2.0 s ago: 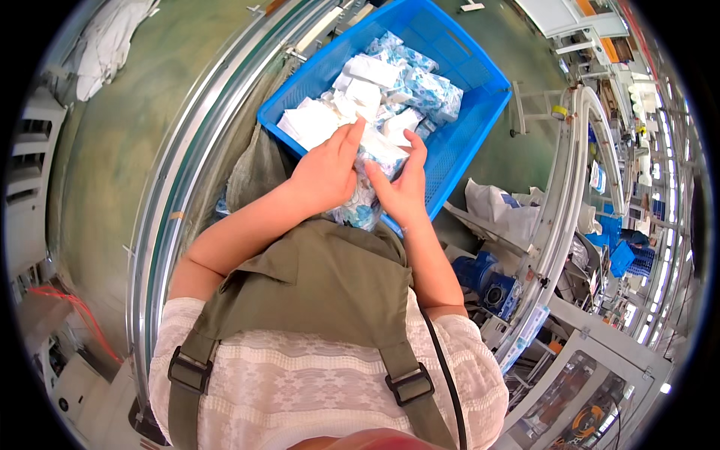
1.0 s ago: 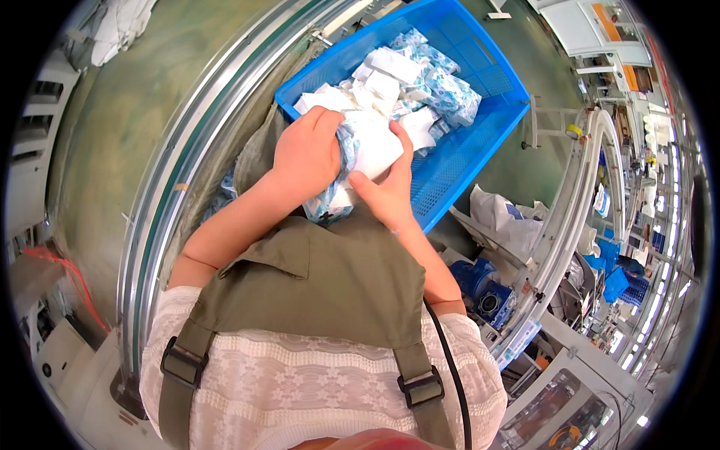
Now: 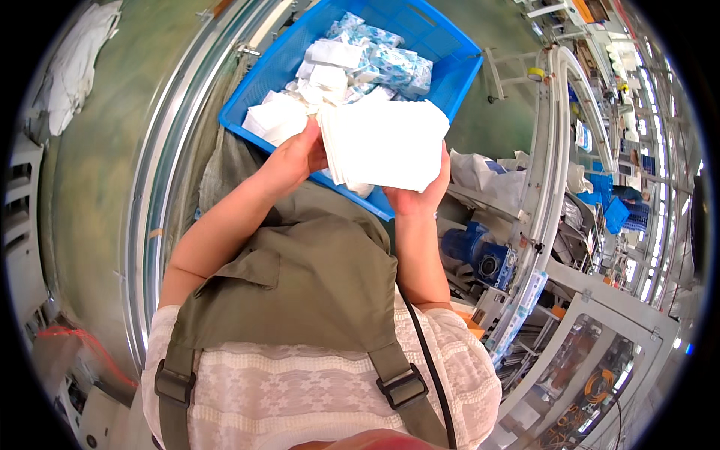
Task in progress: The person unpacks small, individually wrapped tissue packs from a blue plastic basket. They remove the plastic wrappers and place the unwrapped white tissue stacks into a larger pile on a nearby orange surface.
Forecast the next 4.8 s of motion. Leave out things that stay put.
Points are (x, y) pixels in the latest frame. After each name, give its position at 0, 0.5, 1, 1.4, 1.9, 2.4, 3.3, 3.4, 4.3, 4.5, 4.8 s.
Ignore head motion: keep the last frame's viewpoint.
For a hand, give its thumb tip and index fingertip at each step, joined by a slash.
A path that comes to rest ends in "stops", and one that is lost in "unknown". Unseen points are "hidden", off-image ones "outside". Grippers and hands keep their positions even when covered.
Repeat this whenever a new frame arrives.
white tissue stack: (382, 144) (373, 143) (350, 131) (371, 100) (371, 122) (364, 124) (312, 151) (305, 152) (289, 131) (276, 141) (298, 136)
white tissue sheet: hidden hidden hidden hidden hidden hidden hidden hidden hidden (241, 128) (202, 122)
left hand: (307, 114)/(348, 123) (329, 173)/(333, 121) (302, 150)/(318, 114) (328, 163)/(354, 148) (178, 137)/(226, 74) (260, 112)/(302, 117) (245, 130)/(269, 101) (242, 129)/(267, 98) (233, 148)/(235, 141) (203, 148)/(216, 126) (150, 152)/(166, 120)
right hand: (441, 143)/(418, 119) (422, 180)/(449, 129) (401, 174)/(441, 125) (418, 127)/(359, 105) (418, 118)/(377, 82) (405, 112)/(367, 82) (454, 158)/(368, 108) (445, 150)/(358, 111) (308, 140)/(304, 120) (308, 135)/(281, 131) (320, 118)/(288, 115)

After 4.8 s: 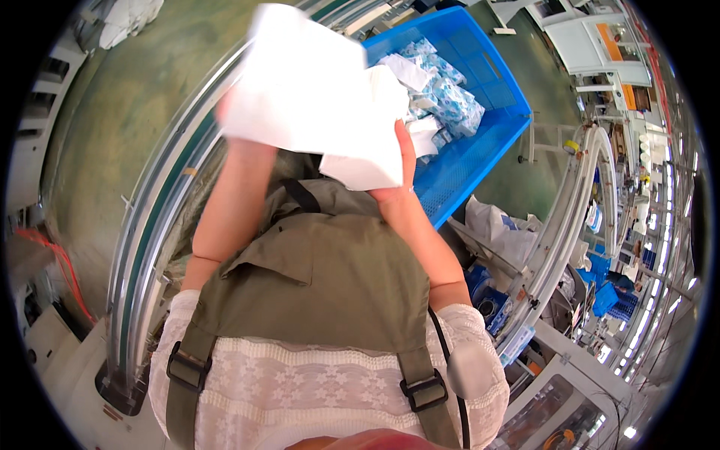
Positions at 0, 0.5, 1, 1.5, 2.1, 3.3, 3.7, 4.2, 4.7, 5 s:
white tissue stack: (369, 133) (409, 126) (391, 110) (351, 59) (376, 83) (267, 44) (366, 2) (366, 2) (366, 2) hidden
white tissue sheet: (295, 81) (331, 183) (352, 190) (322, 101) (339, 142) (233, 77) (284, 123) hidden hidden hidden
white tissue stack: hidden hidden hidden hidden hidden hidden hidden hidden (392, 123) (413, 144)
blue floral plastic wrapper: hidden hidden hidden hidden hidden hidden hidden hidden (392, 123) (413, 144)
left hand: (232, 85)/(259, 63) (322, 142)/(342, 121) (349, 130)/(362, 126) (338, 66)/(332, 55) (360, 81)/(364, 78) (248, 49)/(249, 57) (273, 54)/(275, 66) (361, 152)/(366, 128) (394, 130)/(381, 124) (413, 144)/(411, 106)
right hand: (403, 123)/(372, 109) (436, 129)/(413, 109) (436, 138)/(454, 123) (463, 151)/(463, 143) (463, 129)/(414, 92) (438, 167)/(422, 160) (408, 167)/(402, 168) (396, 120)/(411, 126) (394, 165)/(411, 143) (435, 131)/(424, 122)

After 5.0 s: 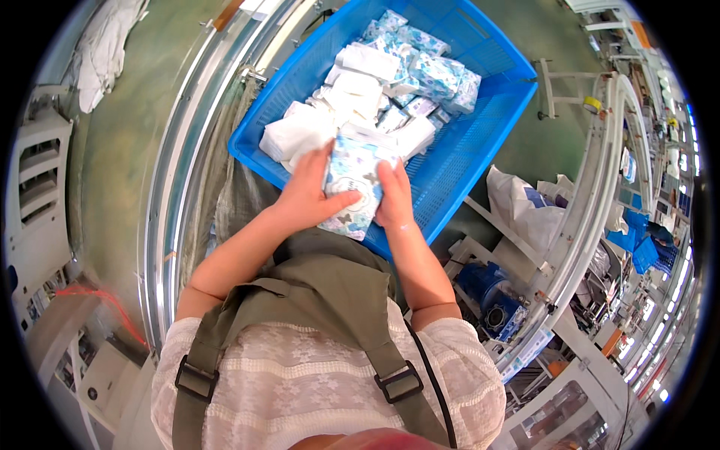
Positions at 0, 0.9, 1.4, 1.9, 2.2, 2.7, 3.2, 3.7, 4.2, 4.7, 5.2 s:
white tissue stack: (357, 186) (340, 216) (346, 222) (340, 191) (322, 223) (318, 243) (281, 203) (282, 222) (300, 215) (329, 174) (325, 169)
blue floral plastic wrapper: (357, 186) (323, 244) (329, 252) (327, 215) (326, 235) (279, 273) (363, 220) (358, 233) (331, 280) (332, 271) (334, 268)
white tissue sheet: hidden hidden hidden hidden hidden hidden hidden hidden hidden (275, 221) (259, 134)
left hand: (352, 192)/(342, 141) (297, 226)/(293, 221) (307, 243)/(302, 243) (309, 219)/(291, 168) (287, 210)/(306, 193) (296, 223)/(299, 215) (243, 228)/(243, 186) (238, 224)/(255, 181) (239, 251)/(211, 178) (271, 237)/(269, 216) (215, 156)/(233, 145)
right hand: (383, 162)/(377, 143) (352, 208)/(363, 170) (349, 212)/(363, 180) (314, 222)/(365, 176) (309, 225)/(329, 193) (358, 238)/(315, 215) (407, 188)/(388, 197) (346, 212)/(369, 173) (291, 256)/(300, 188) (335, 186)/(322, 159) (350, 173)/(318, 154)

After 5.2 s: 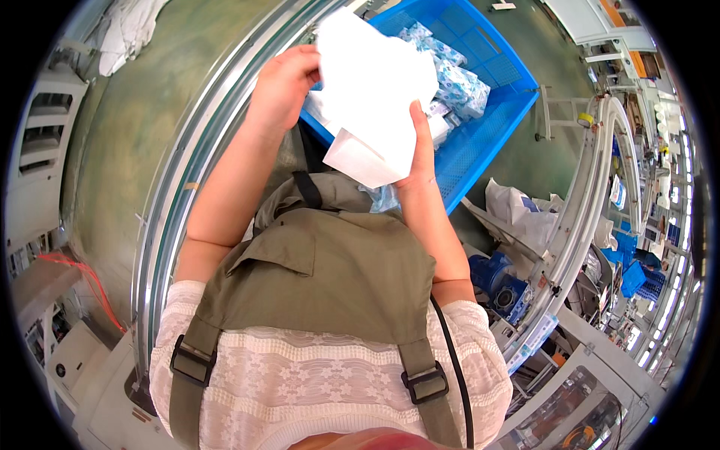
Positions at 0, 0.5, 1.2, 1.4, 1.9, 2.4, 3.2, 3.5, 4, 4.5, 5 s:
blue floral plastic wrapper: hidden hidden hidden hidden hidden hidden hidden hidden (371, 151) (366, 149) (257, 198)
white tissue stack: (380, 112) (425, 118) (399, 113) (393, 105) (350, 117) (355, 106) (249, 73) (291, 15) hidden hidden hidden
blue floral plastic wrapper: (382, 197) (356, 171) (371, 179) (371, 160) (419, 153) (425, 156) (383, 158) (376, 142) (230, 214) hidden hidden
white tissue sheet: (351, 56) (284, 107) (331, 178) (335, 177) (309, 173) (315, 166) (223, 106) (258, 141) (212, 251) hidden hidden
left hand: (313, 58)/(331, 56) (269, 78)/(277, 72) (341, 128)/(371, 108) (340, 125)/(354, 108) (309, 122)/(337, 103) (313, 101)/(338, 90) (234, 93)/(231, 89) (235, 110)/(241, 104) (236, 232)/(230, 222) (232, 209)/(227, 207) (254, 206)/(249, 198)
right hand: (415, 103)/(383, 93) (438, 111)/(416, 87) (443, 111)/(413, 90) (399, 117)/(426, 99) (315, 149)/(392, 106) (332, 137)/(394, 99) (375, 140)/(399, 118) (410, 130)/(414, 125) (384, 161)/(393, 160) (361, 156)/(363, 154) (297, 195)/(279, 171)

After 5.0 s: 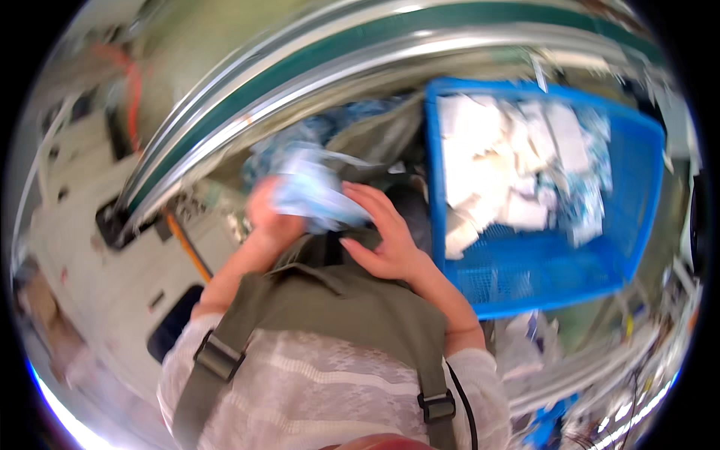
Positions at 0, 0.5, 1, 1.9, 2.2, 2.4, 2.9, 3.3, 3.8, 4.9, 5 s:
heap of loose white tissues: (484, 157) (484, 157) (505, 170) (509, 172) (509, 172) (509, 172) (509, 172) (476, 166) (444, 157) (465, 181) (465, 180)
blue floral tissue pack: hidden hidden (489, 192) (471, 195) (475, 197) (477, 196) (592, 262) (601, 212) stops
blue floral tissue pack: hidden hidden hidden hidden (456, 171) (458, 170) (567, 184) (577, 158) stops
left hand: (301, 197)/(301, 188) (249, 193)/(245, 177) (475, 211)/(509, 186) (455, 164)/(467, 144) (456, 177)/(463, 155) (454, 176)/(462, 162) (574, 189)/(568, 164) (532, 144)/(565, 122) (429, 207)/(447, 198) (501, 174)/(501, 169) (503, 167)/(507, 163)
right hand: (354, 235)/(353, 199) (489, 181)/(502, 183) (456, 199)/(468, 191) (460, 195)/(468, 212) (458, 200)/(466, 205) (457, 205)/(467, 206) (578, 243)/(591, 266) (523, 198)/(540, 215) (446, 215)/(449, 211) (459, 189)/(461, 191) (456, 186)/(462, 185)

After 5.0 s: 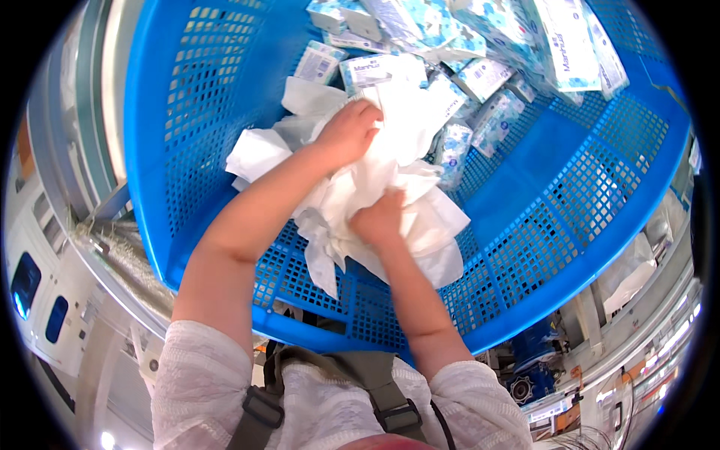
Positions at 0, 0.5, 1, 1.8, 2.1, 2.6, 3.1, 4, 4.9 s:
heap of loose white tissues: (362, 186) (355, 204) (373, 207) (343, 193) stops
blue floral tissue pack: hidden (357, 125) (356, 125) outside outside stops
blue floral tissue pack: (451, 154) (451, 154) (451, 154) (486, 135) (433, 231) outside outside outside (233, 440)
left hand: (378, 130)/(380, 118) (334, 166)/(331, 166) (347, 132)/(354, 112) (279, 4)/outside (403, 293)/(393, 177) outside outside outside (207, 423)/(204, 433)
right hand: (359, 203)/(370, 187) (351, 162)/(349, 158) (350, 184)/(364, 169) (496, 173)/(501, 138) (446, 286)/(470, 191) outside outside outside outside/(239, 442)

